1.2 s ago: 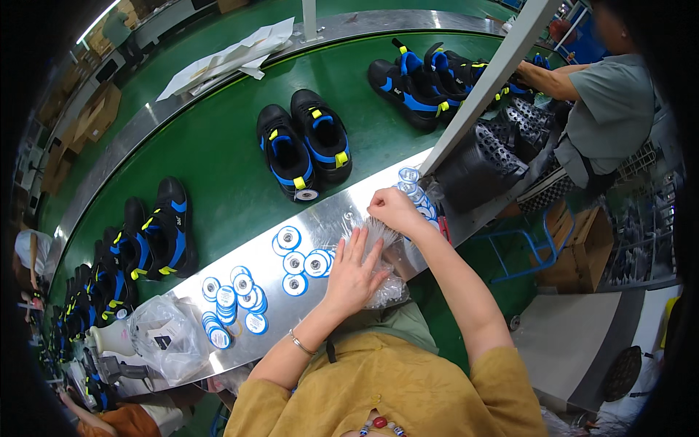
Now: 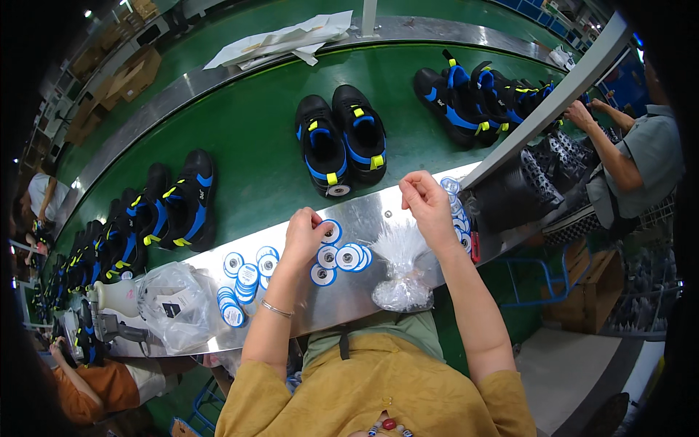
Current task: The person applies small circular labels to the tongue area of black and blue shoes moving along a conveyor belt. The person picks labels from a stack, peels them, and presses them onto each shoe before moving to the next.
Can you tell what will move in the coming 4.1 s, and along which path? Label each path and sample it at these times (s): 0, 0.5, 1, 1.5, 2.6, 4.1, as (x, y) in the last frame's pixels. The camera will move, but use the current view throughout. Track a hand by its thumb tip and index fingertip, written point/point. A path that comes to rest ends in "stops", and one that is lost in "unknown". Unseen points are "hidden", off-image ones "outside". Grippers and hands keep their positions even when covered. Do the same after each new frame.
round blue and white label: (329, 232) (325, 230) (355, 208) (376, 218) (446, 215) (425, 162)
thin clear plastic tag fastener: hidden (383, 214) (368, 224) (376, 227) (442, 201) (419, 149)
black and blue shoe: (447, 106) (447, 106) (447, 106) (447, 106) (442, 101) (430, 121)
left hand: (329, 226)/(318, 224) (325, 222)/(323, 226) (349, 209)/(344, 209) (361, 210)/(363, 212) (457, 137)/(462, 114) (403, 145)/(405, 145)
right hand: (401, 184)/(401, 186) (388, 208)/(389, 208) (372, 217)/(376, 220) (381, 213)/(383, 212) (444, 202)/(442, 204) (435, 155)/(435, 150)

